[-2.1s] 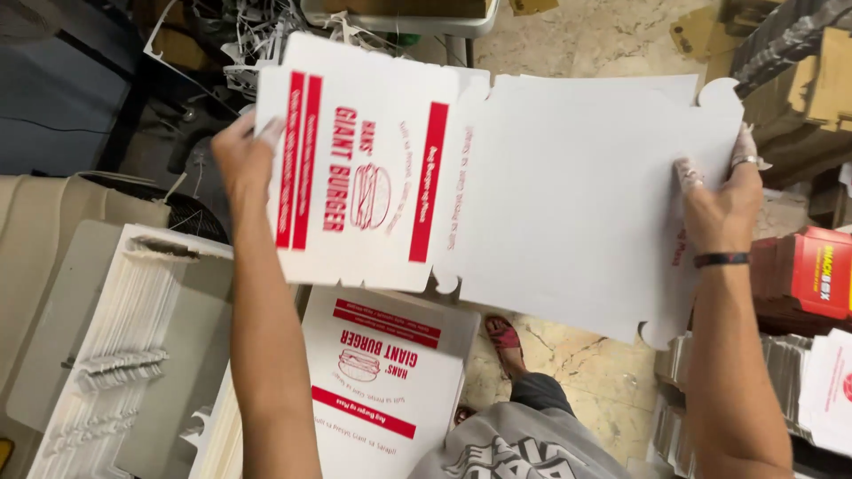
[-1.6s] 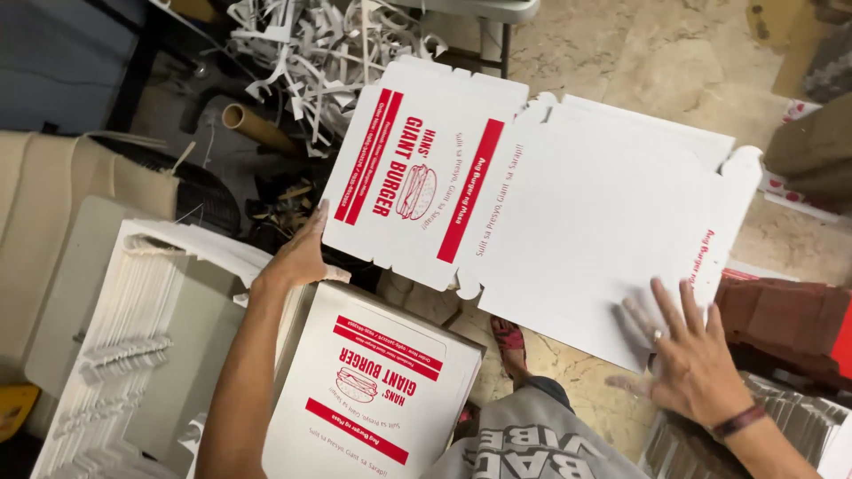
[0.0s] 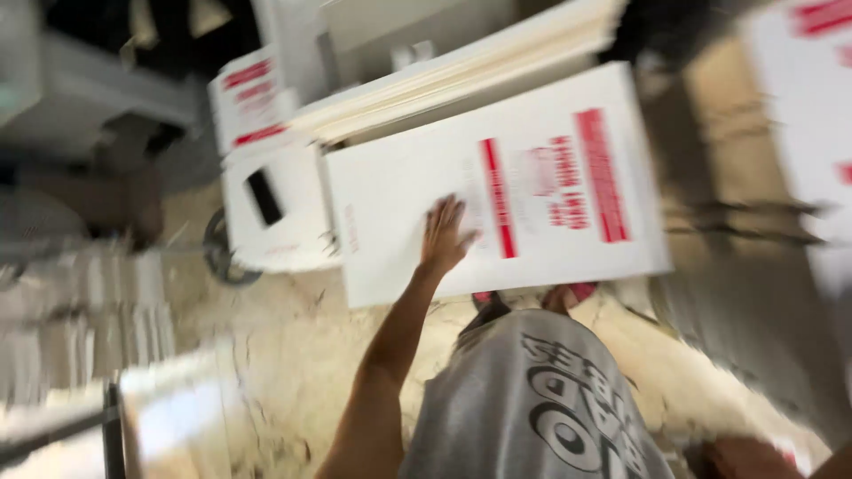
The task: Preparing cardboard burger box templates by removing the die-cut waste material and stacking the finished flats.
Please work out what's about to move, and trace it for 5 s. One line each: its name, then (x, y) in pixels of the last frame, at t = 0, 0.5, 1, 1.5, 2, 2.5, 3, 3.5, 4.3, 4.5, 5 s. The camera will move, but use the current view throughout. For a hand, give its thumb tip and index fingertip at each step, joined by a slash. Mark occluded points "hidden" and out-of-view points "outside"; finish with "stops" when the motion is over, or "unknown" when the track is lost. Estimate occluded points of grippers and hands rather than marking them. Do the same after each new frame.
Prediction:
white die-cut burger box flat with red print: (493, 193) (493, 196) (432, 203) (455, 199) (459, 192) (452, 195) (420, 204) (443, 231) stops
white cardboard offcut frame: (493, 193) (488, 198) (430, 203) (453, 199) (458, 192) (452, 195) (417, 204) (441, 231) (446, 230) (446, 222) (448, 230)
left hand: (479, 233)/(465, 203) (351, 302)/(355, 281) (350, 283)/(343, 279) (349, 291)/(345, 283) (349, 290)/(340, 284) (337, 283)/(342, 273) (292, 279)/(301, 262) (333, 319)/(326, 300) (597, 256)/(552, 197) (575, 257)/(558, 199) (548, 184)/(533, 130)

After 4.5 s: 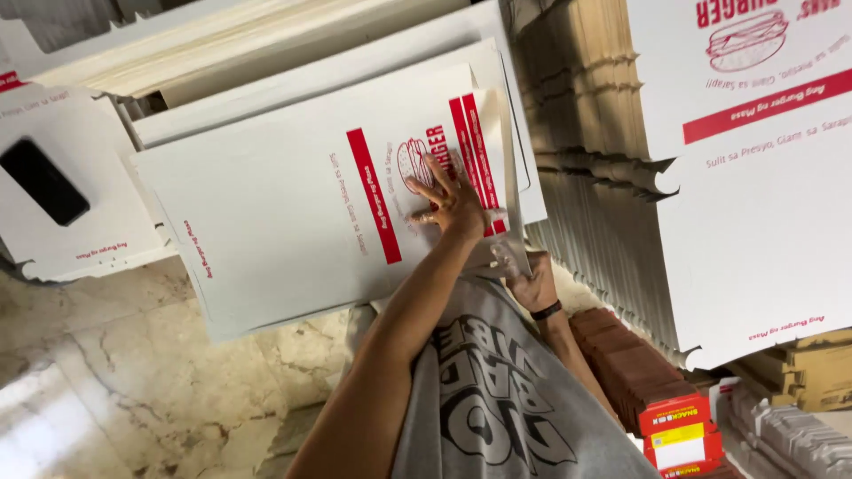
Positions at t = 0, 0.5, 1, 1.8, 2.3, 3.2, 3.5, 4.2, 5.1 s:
white die-cut burger box flat with red print: (339, 206) (340, 204) (334, 201) (329, 201) (319, 205) (325, 202) (332, 196) (334, 198) (344, 193)
white cardboard offcut frame: (339, 206) (341, 206) (340, 205) (328, 201) (320, 206) (321, 200) (335, 197) (329, 198) (347, 191)
left hand: (479, 218)/(456, 160) (445, 146)/(423, 83) (419, 113)/(415, 71) (464, 80)/(475, 35) (455, 71)/(468, 51) (435, 107)/(440, 47) (416, 168)/(428, 111) (403, 186)/(426, 146) (368, 270)/(412, 265)
right hand: (501, 260)/(515, 289) (526, 238)/(529, 239) (493, 97)/(508, 123) (498, 90)/(502, 89) (476, 88)/(500, 87) (443, 61)/(474, 57) (423, 86)/(453, 65) (419, 57)/(424, 53) (396, 274)/(390, 287)

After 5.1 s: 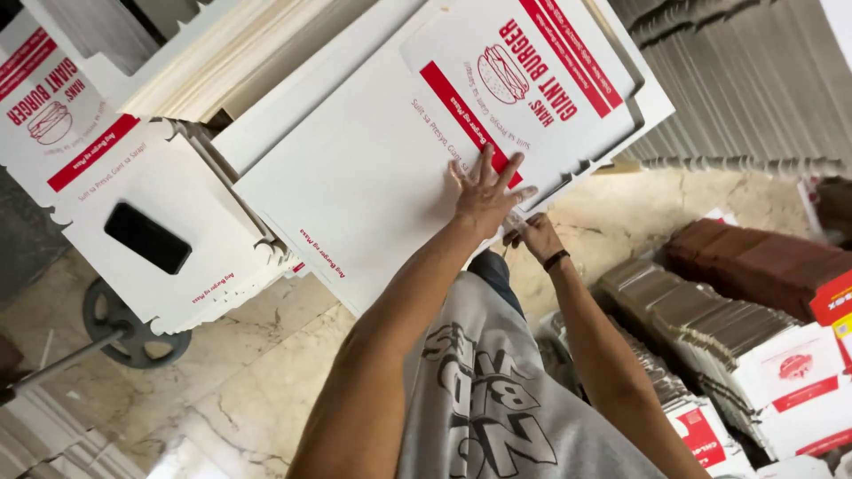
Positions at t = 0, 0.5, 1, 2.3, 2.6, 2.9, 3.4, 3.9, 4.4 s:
white die-cut burger box flat with red print: (433, 146) (439, 143) (436, 141) (445, 164) (441, 162) (442, 150) (433, 185) (447, 155) (431, 183)
white cardboard offcut frame: (433, 146) (439, 143) (437, 141) (447, 163) (447, 158) (446, 148) (433, 185) (452, 163) (437, 188)
left hand: (484, 214)/(527, 194) (467, 212)/(515, 176) (479, 208)/(518, 166) (370, 290)/(398, 254) (381, 263)/(398, 250) (373, 270)/(398, 251) (361, 279)/(399, 255) (391, 187)/(381, 136) (428, 105)/(411, 96)
right hand: (509, 215)/(505, 232) (507, 214)/(514, 218) (511, 215)/(513, 221) (381, 326)/(387, 327) (375, 320)/(383, 326) (377, 311)/(385, 324) (362, 328)/(366, 315) (393, 304)/(396, 295) (443, 275)/(439, 269)

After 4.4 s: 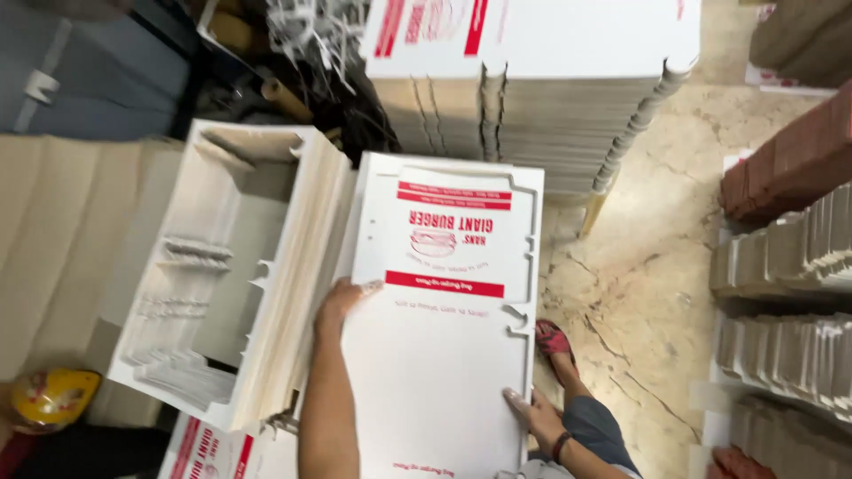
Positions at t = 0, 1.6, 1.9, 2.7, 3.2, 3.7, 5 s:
white die-cut burger box flat with red print: (433, 326) (429, 308) (432, 301) (409, 323) (411, 327) (406, 319) (410, 313)
white cardboard offcut frame: (439, 326) (429, 308) (432, 301) (409, 323) (416, 328) (406, 318) (414, 318)
left hand: (382, 284)/(376, 287) (497, 470)/(481, 457) outside (461, 469)/outside (453, 206)/(411, 196) (452, 205)/(423, 188) (502, 208)/(463, 190)
right hand: (506, 387)/(507, 387) (378, 254)/(349, 249) (466, 155)/(469, 149) (429, 176)/(440, 175) (427, 173)/(433, 173) (423, 182)/(437, 166) (514, 195)/(529, 201)

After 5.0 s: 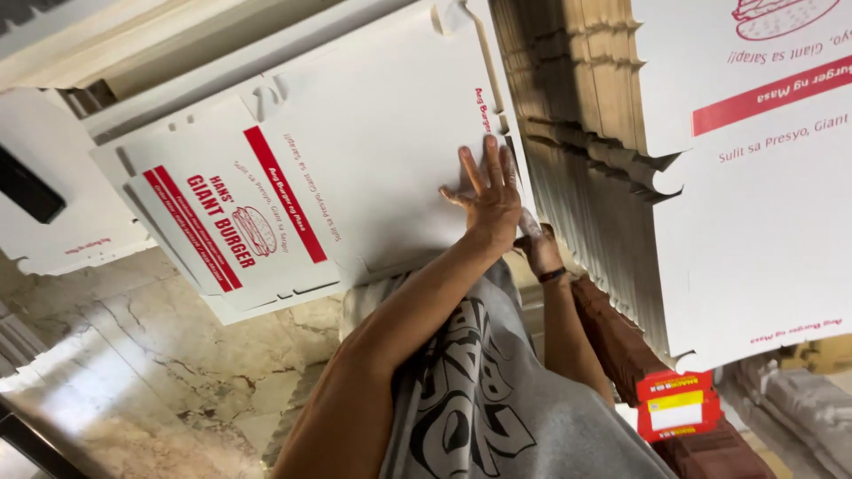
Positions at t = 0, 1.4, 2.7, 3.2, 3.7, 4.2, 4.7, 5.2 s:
white die-cut burger box flat with red print: (326, 173) (325, 179) (344, 181) (353, 167) (348, 164) (355, 162) (380, 163) (347, 181)
white cardboard offcut frame: (326, 173) (321, 183) (328, 196) (340, 181) (333, 179) (362, 175) (386, 163) (348, 181)
left hand: (501, 214)/(506, 153) (467, 219)/(495, 159) (347, 252)/(373, 205) (333, 248)/(385, 249) (343, 248)/(386, 245) (372, 239)/(377, 249) (189, 172)/(132, 128) (141, 158)/(132, 144)
right hand: (523, 211)/(523, 225) (522, 246)/(526, 268) (347, 261)/(354, 304) (346, 260)/(357, 280) (359, 264)/(361, 289) (391, 267)/(390, 278) (451, 281)/(450, 275) (525, 196)/(548, 181)

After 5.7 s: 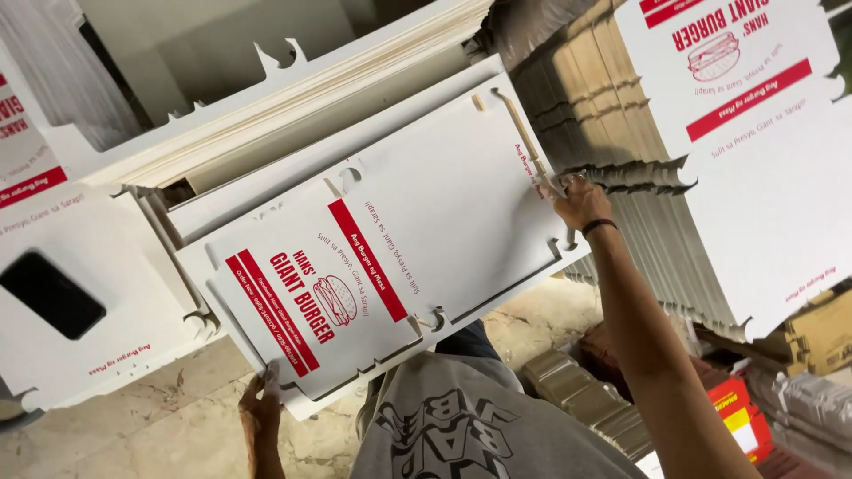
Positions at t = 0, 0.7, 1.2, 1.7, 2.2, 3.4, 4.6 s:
white die-cut burger box flat with red print: (393, 246) (405, 234) (405, 234) (405, 234) (405, 234) (405, 234) (399, 251)
white cardboard offcut frame: (393, 246) (411, 250) (368, 180) (412, 239) (346, 97) (253, 13) outside
left hand: (273, 364)/(272, 369) (264, 387)/(271, 390) outside/(14, 380) outside outside (139, 198)/(135, 173) (257, 311)/(249, 307)
right hand: (547, 189)/(562, 185) (555, 184)/(568, 163) (581, 2)/(599, 23) (680, 44)/(696, 79) outside (453, 35)/(445, 24) (508, 181)/(523, 149)

